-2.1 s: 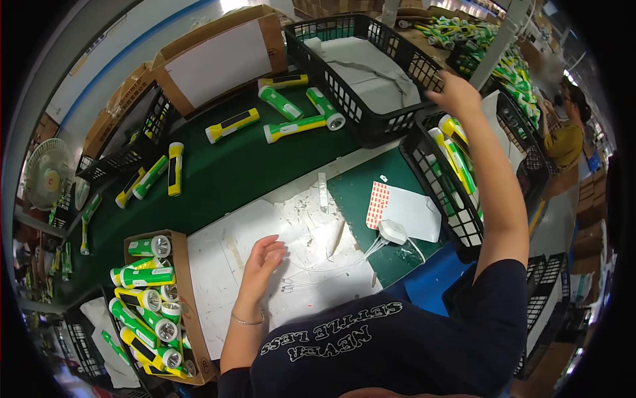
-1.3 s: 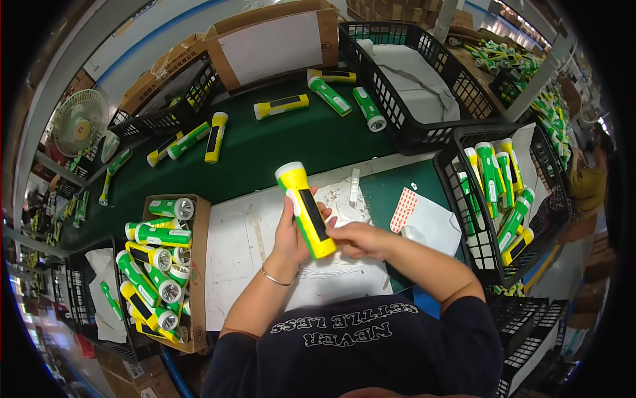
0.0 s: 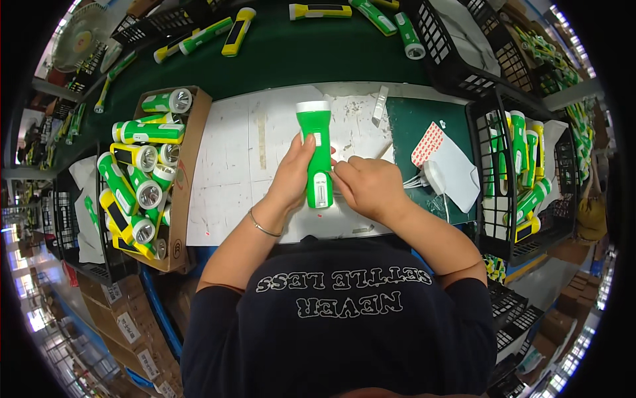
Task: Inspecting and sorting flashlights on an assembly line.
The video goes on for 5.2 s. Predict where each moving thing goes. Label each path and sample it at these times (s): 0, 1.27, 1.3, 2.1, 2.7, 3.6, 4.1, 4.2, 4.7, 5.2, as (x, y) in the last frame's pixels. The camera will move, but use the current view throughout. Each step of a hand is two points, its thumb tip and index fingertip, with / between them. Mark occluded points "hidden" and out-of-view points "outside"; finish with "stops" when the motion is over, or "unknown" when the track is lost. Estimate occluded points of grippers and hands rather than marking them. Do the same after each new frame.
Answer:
green and yellow flashlight: (317, 154) (316, 166) (316, 166) (290, 159) (304, 150) (531, 112) (521, 142) stops
green and yellow flashlight: (238, 32) (238, 32) (238, 32) (238, 32) (238, 32) (238, 32) (278, 20) (289, 15) (316, 98) (315, 144)
white multi-head charging cable: (405, 183) (405, 183) (405, 183) (359, 189) (359, 187) (377, 188) stops
left hand: (308, 136)/(321, 136) (281, 192)/(282, 167) (280, 195)/(280, 169) (300, 170)/(284, 148) (309, 169)/(294, 137) (289, 82)/(270, 58) (270, 39)/(268, 43) (263, 45)/(279, 45) (299, 103)/(321, 107) (300, 123)/(318, 134)
right hand: (336, 178)/(341, 175) (356, 176)/(346, 131) (355, 176)/(346, 132) (311, 156)/(317, 147) (322, 154)/(325, 157) (527, 122)/(516, 135) (520, 156)/(526, 166) (530, 155)/(537, 158) (401, 149)/(406, 136) (361, 191)/(366, 179)

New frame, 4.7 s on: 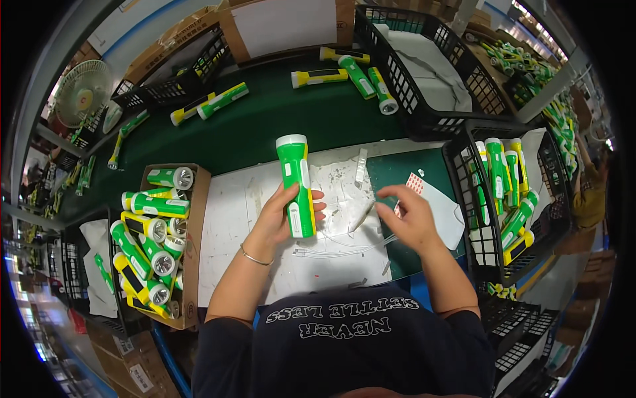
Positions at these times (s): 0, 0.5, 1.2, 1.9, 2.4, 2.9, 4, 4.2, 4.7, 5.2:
green and yellow flashlight: (297, 186) (300, 219) (308, 231) (300, 230) (299, 242) (282, 225) (299, 223) (301, 221) (303, 207) (494, 161)
left hand: (287, 180)/(307, 179) (290, 196)/(308, 204) (293, 212)/(311, 211) (311, 230)/(301, 216) (286, 264)/(279, 245) (295, 244)/(274, 222) (309, 242)/(286, 210) (307, 244)/(287, 211) (313, 228)/(304, 193) outside
right hand: (379, 209)/(384, 197) (349, 251)/(353, 239) (321, 254)/(325, 250) (328, 219)/(338, 203) (335, 249)/(319, 211) (310, 222)/(313, 217) (317, 226)/(320, 230) (316, 225)/(318, 229) (312, 255)/(316, 231) (494, 168)/(514, 169)

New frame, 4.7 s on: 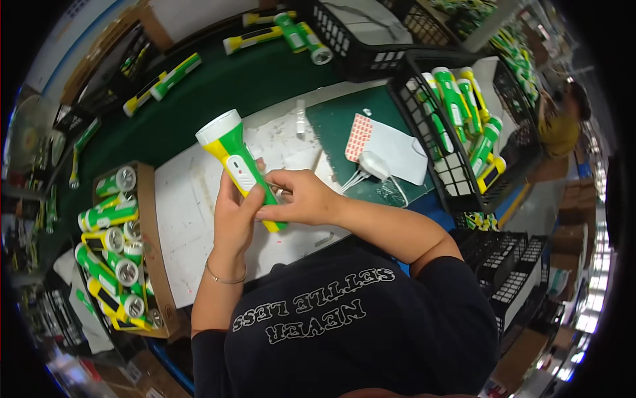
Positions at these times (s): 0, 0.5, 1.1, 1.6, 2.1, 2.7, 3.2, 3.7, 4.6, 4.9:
green and yellow flashlight: (241, 170) (445, 88) (447, 94) stops
green and yellow flashlight: (314, 43) (314, 43) (313, 43) (279, 179) (253, 189) (250, 189) (244, 193) (255, 195) (245, 184) (244, 184)
white multi-head charging cable: (346, 185) (346, 185) (346, 185) (346, 185) (346, 185) (346, 185) (346, 185) (346, 185) (301, 207) (302, 208)
left hand: (255, 189)/(240, 156) outside (207, 268)/(166, 259) (273, 168)/(294, 170) (238, 168)/(261, 175) (234, 171)/(252, 172) (246, 179)/(247, 176) (232, 234)/(224, 213) (259, 205)/(236, 182) (258, 202)/(232, 177)
right hand: (263, 219)/(263, 193) (447, 95)/(469, 94) (320, 70)/(316, 53) (287, 136)/(270, 122) (290, 179)/(292, 173) (272, 219)/(283, 215) (261, 188)/(288, 185) (289, 193)/(268, 155) (260, 181)/(262, 184) (261, 182)/(265, 187)

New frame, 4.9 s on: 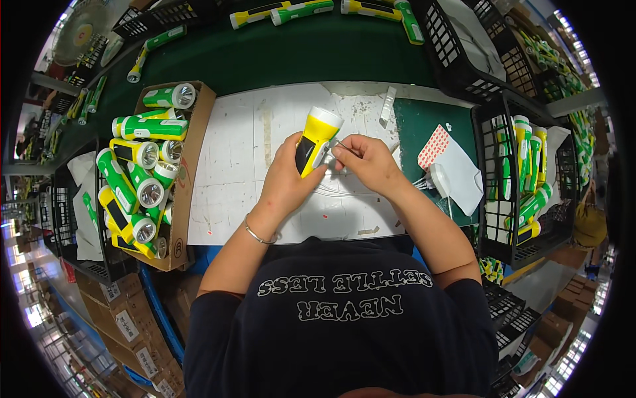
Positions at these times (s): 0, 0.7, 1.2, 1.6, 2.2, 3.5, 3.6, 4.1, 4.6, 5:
green and yellow flashlight: (315, 146) (322, 129) (524, 138) stops
green and yellow flashlight: (409, 22) (409, 22) (409, 22) (409, 17) (349, 104) (316, 156) (307, 151) (317, 171) (326, 173) (318, 175)
left hand: (323, 169)/(305, 134) (332, 152)/(333, 121) (285, 129)/(310, 122) (276, 127)/(298, 123) (335, 104)/(346, 98) (303, 125)/(326, 132) (290, 118)/(316, 125) (333, 162)/(329, 152) (293, 207)/(291, 184) (296, 214)/(289, 191)
right hand: (335, 151)/(335, 157) (328, 182)/(335, 163) (520, 153)/(532, 166) (405, 46)/(418, 30) (364, 157)/(383, 131) (337, 228)/(347, 226) (329, 252)/(343, 243) (354, 147)/(367, 147) (366, 182)/(357, 137) (356, 186)/(345, 142)

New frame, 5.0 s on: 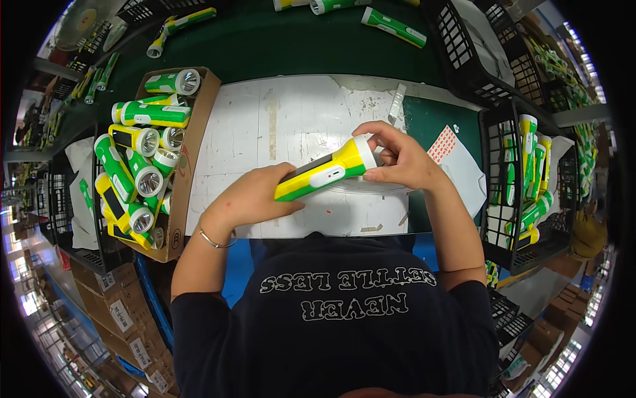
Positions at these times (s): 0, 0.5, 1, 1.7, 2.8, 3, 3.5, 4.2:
green and yellow flashlight: (326, 170) (285, 153) (293, 151) (317, 143) (354, 204) (353, 169) (355, 187) (342, 170)
left hand: (300, 208)/(293, 184) (297, 172)/(283, 152) (305, 166)/(291, 151) (324, 169)/(310, 149) (350, 220)/(361, 194) (341, 192)/(339, 159) (352, 217)/(357, 182) (334, 144)/(355, 154)
right hand: (364, 183)/(354, 137) (318, 171)/(322, 157) (324, 166)/(325, 158) (339, 149)/(339, 148) (375, 149)/(371, 150) (369, 134)/(368, 136) (381, 139)/(373, 138) (396, 163)/(386, 156)

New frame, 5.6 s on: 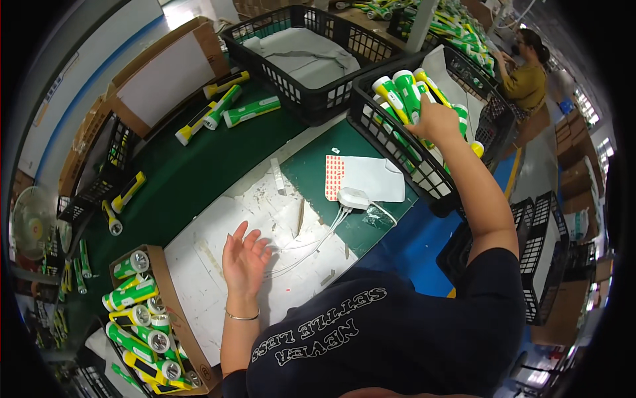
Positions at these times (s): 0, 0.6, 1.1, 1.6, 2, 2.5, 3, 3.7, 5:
green and yellow flashlight: (251, 111) (251, 111) (251, 111) (253, 119) (233, 222) (249, 255) (253, 252) (250, 259) (255, 270)
narrow white strip: (277, 175) (277, 175) (277, 175) (277, 175) (277, 175) (298, 184) (308, 183) stops
left hand: (228, 237)/(246, 224) (227, 243)/(241, 232) (237, 237)/(249, 228) (228, 250)/(235, 242) (217, 219)/(235, 207) (229, 240)/(250, 232) (230, 234)/(254, 236) (221, 242)/(238, 233) (265, 287)/(250, 266)
right hand: (410, 127)/(426, 100) (444, 110)/(456, 102) (270, 120)/(268, 113) (274, 114)/(268, 103) (259, 238)/(266, 219) (311, 182)/(305, 173) (284, 241)/(289, 238) (310, 297)/(312, 288) (277, 266)/(251, 241)

